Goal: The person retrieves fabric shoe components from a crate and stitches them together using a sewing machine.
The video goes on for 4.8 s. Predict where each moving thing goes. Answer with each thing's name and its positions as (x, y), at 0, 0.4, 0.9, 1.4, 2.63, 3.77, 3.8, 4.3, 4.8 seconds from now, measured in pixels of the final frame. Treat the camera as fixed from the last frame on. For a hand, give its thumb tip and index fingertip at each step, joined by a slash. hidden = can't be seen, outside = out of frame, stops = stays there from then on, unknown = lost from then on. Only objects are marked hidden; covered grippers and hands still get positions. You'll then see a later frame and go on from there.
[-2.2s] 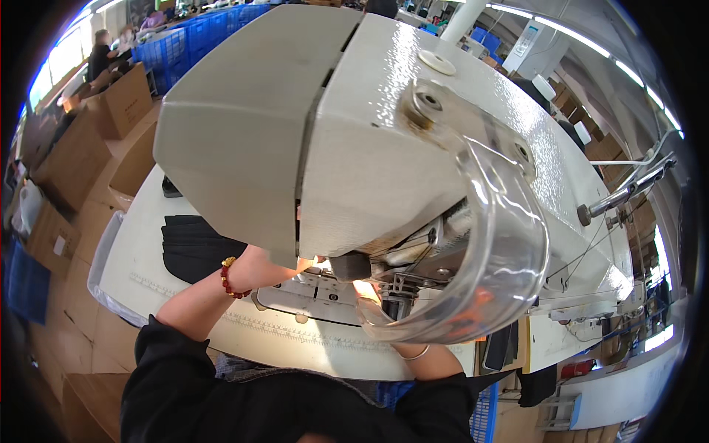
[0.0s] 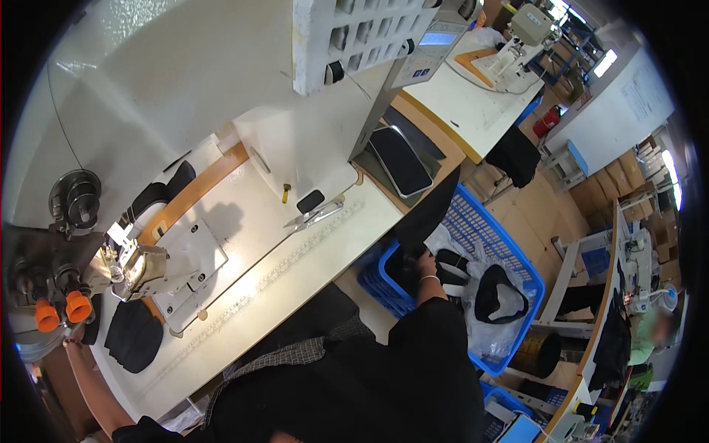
black shoe upper: (91, 323) (78, 333) (46, 361) stops
black shoe upper: (405, 267) (409, 261) (444, 208) (148, 314) (179, 290) (152, 306) (152, 306) (156, 309) (189, 301)
curved black fabric strip: hidden hidden (135, 342) (104, 311) (161, 325) (129, 334) (129, 335) (133, 330) (148, 302)
left hand: (78, 329)/(73, 321) (102, 317)/(96, 310) (172, 338)/(156, 321) (117, 329)/(105, 306) (157, 308)/(137, 293) (138, 331)/(134, 313) (139, 335)/(134, 315) (154, 351)/(135, 316) (173, 312)/(146, 293)
right hand: (402, 257)/(421, 246) (421, 246)/(424, 244) (463, 197)/(468, 178) (166, 305)/(146, 312) (213, 275)/(194, 262) (186, 297)/(168, 299) (185, 297)/(167, 299) (193, 293)/(168, 287) (214, 306)/(188, 304)

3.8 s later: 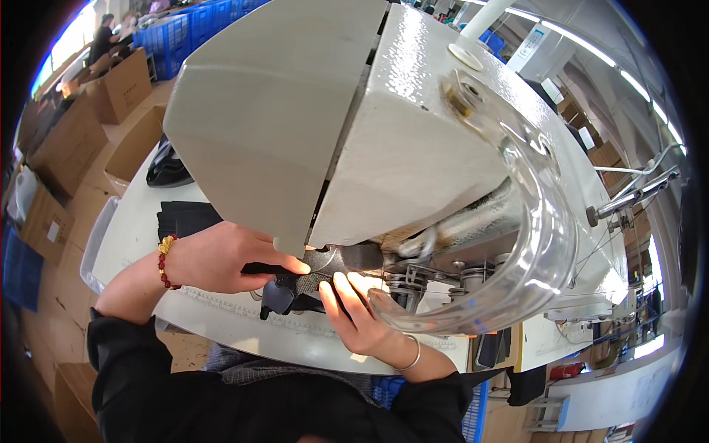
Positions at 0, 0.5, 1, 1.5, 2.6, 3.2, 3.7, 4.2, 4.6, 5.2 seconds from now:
black shoe upper: (312, 279) (313, 285) (328, 301) (334, 295) (335, 294) (337, 293) (339, 287) (329, 284) stops
curved black fabric strip: (264, 269) (283, 279) (309, 270) (308, 267) (284, 317) (290, 315) (291, 298) (296, 285) (302, 284) (306, 277)
left hand: (270, 280)/(300, 271) (281, 311)/(307, 276) (314, 298)/(326, 270) (319, 285)/(318, 265) (286, 304)/(304, 297) (290, 299)/(314, 288) (308, 271)/(325, 261) (293, 275)/(296, 264) (295, 263)/(299, 263) (291, 286)/(297, 257)
right hand: (338, 301)/(329, 289) (340, 302)/(334, 281) (324, 316)/(309, 293) (322, 301)/(315, 290) (318, 305)/(326, 329) (325, 310)/(334, 316) (335, 295)/(332, 302) (337, 296)/(331, 289) (342, 285)/(338, 270) (327, 308)/(343, 302)

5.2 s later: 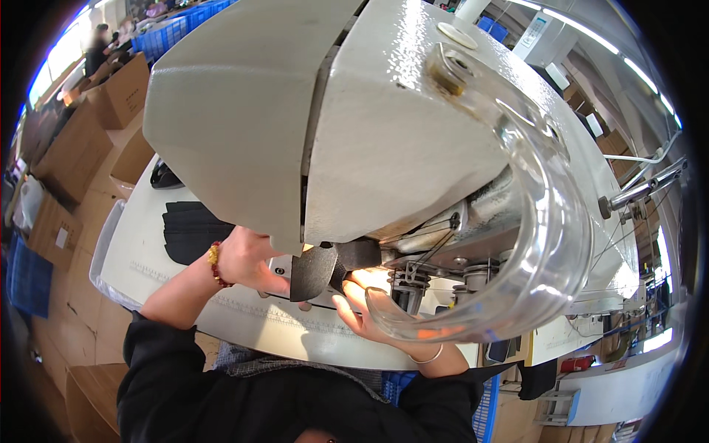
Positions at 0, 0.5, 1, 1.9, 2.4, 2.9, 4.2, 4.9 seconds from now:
black shoe upper: (339, 277) (334, 303) (330, 291) (340, 269) (335, 253) hidden (160, 162) (177, 172)
curved black fabric strip: (312, 272) (319, 272) (324, 259) hidden hidden hidden hidden hidden
left hand: (298, 283)/(303, 253) (307, 296)/(301, 289) (303, 276)/(301, 263) (315, 245)/(299, 228) (326, 248)/(319, 218) (319, 246)/(316, 226) (168, 167)/(172, 153) (182, 164)/(180, 137)
right hand: (335, 303)/(351, 297) (341, 329)/(370, 312) (343, 306)/(344, 286) (343, 295)/(348, 279) (356, 286)/(352, 269) (369, 277)/(361, 264) (476, 397)/(473, 393) (422, 382)/(429, 380)

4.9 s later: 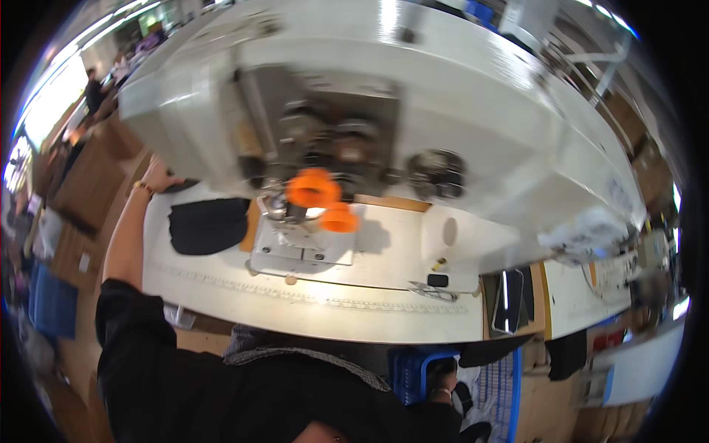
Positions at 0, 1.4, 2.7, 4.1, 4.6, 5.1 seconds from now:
black shoe upper: (177, 185) (143, 167) stops
black shoe upper: (441, 371) (245, 227) (261, 217) (246, 231) (271, 236) (293, 239)
curved black fabric strip: (208, 227) (184, 211) (270, 257) (247, 238) (274, 231) (282, 227)
left hand: (180, 177)/(176, 154) (232, 235)/(252, 215) (280, 245)/(282, 221) (253, 254)/(270, 232) (281, 265)/(288, 232) (294, 256)/(288, 237)
right hand: (442, 367)/(450, 365) (297, 254)/(287, 244) (338, 273)/(329, 253) (324, 257)/(309, 237) (304, 262)/(307, 267) (315, 266)/(314, 260)

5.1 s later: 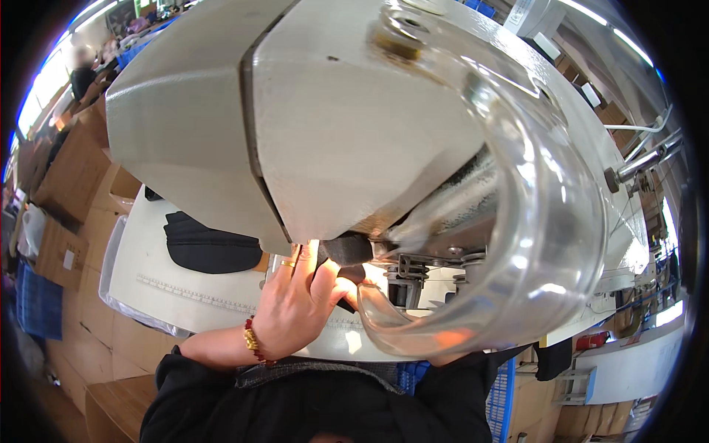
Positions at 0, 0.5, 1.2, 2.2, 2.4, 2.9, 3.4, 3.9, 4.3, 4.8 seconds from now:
black shoe upper: (349, 282) (338, 293) (346, 283) (347, 278) (341, 278) (342, 276) (343, 272) (333, 300) (331, 295) (337, 287)
curved black fabric strip: (321, 257) (286, 319) (295, 318) (298, 297) (304, 297) (309, 282) (313, 275) (322, 272) (319, 267) (322, 256)
left hand: (331, 287)/(328, 269) (290, 296)/(316, 290) (300, 298)/(317, 289) (319, 264)/(329, 254) (320, 264)/(330, 250) (302, 269)/(303, 261) (304, 257)/(309, 247) (299, 293)/(301, 289) (307, 276)/(305, 271) (305, 257)/(305, 253)
right hand: (341, 287)/(337, 278) (329, 302)/(336, 294) (330, 301)/(337, 322) (339, 291)/(334, 302) (356, 290)/(351, 287) (342, 285)/(336, 283) (356, 279)/(360, 275) (336, 330)/(369, 316) (339, 316)/(350, 299) (360, 304)/(366, 286)

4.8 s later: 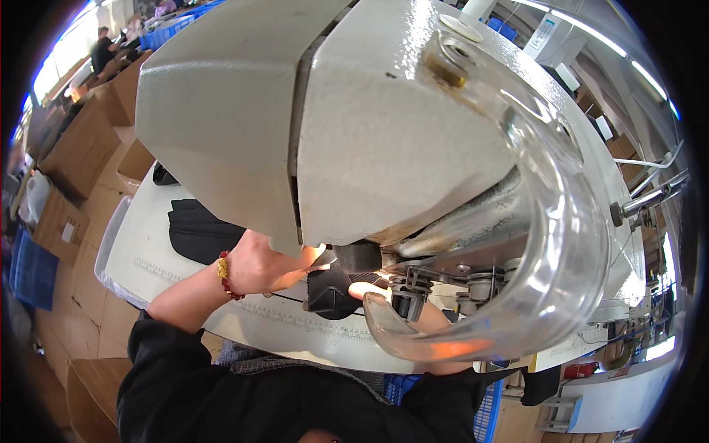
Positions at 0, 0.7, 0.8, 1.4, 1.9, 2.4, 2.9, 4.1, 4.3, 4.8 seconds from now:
black shoe upper: (335, 292) (340, 276) (335, 267) hidden hidden (167, 129) hidden (176, 149) stops
black shoe upper: hidden hidden hidden hidden hidden hidden (426, 394) (430, 385) (432, 390) (469, 370)
curved black fabric strip: hidden hidden hidden hidden (212, 235) (212, 235) (212, 235) (211, 230) (210, 230) (243, 240)
left hand: (306, 260)/(306, 256) (310, 248)/(302, 230) (309, 250)/(304, 223) (316, 250)/(318, 220) (299, 223)/(306, 191) (189, 191)/(185, 175) (169, 155)/(166, 145) (251, 265)/(259, 237) (248, 261)/(255, 237) (262, 251)/(285, 234)
right hand: (355, 312)/(363, 295) (352, 255)/(359, 233) (346, 299)/(345, 284) (400, 282)/(403, 272) (380, 280)/(371, 273) (475, 321)/(472, 314) (481, 400)/(479, 396) (472, 372)/(489, 372) (478, 387)/(493, 389) (493, 367)/(506, 351)

